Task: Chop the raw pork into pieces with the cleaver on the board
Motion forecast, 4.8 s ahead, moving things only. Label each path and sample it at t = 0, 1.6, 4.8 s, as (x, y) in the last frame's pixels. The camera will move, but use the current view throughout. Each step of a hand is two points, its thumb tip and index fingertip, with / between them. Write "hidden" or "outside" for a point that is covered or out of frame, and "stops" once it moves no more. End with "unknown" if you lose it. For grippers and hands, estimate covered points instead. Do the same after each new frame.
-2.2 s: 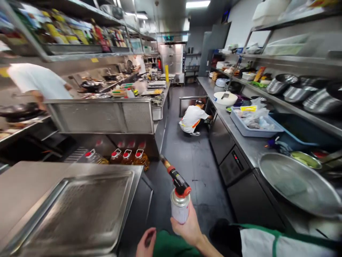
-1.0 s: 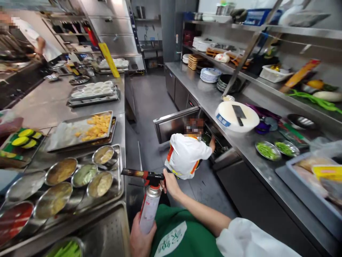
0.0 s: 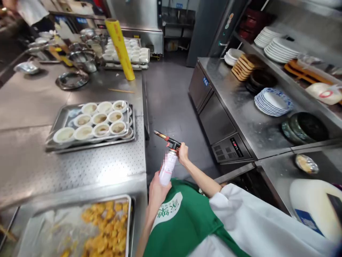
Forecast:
butane torch with white canister: (169, 164) (186, 46) hidden
left hand: (166, 182)/(161, 173) (182, 49)/(182, 49) unknown
right hand: (181, 143)/(181, 148) (195, 41)/(193, 45) unknown

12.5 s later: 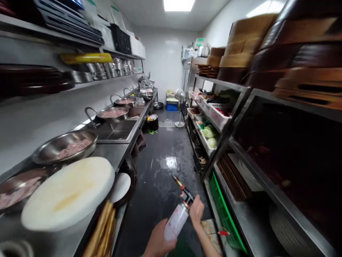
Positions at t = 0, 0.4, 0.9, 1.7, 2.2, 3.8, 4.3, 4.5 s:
butane torch with white canister: (178, 217) (172, 133) (164, 107) (165, 92) (161, 86) (150, 85) stops
right hand: (197, 194)/(195, 205) (179, 125)/(174, 128) (166, 102)/(166, 104) (164, 90)/(165, 92) (161, 85)/(161, 86) (149, 85)/(148, 86) stops

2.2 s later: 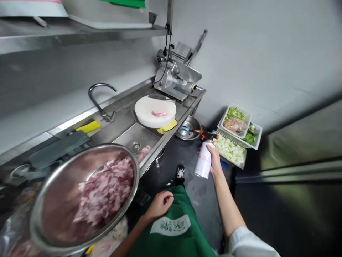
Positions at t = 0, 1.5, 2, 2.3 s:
butane torch with white canister: (206, 155) (175, 93) stops
right hand: (206, 146)/(206, 146) (170, 92)/(168, 92) stops

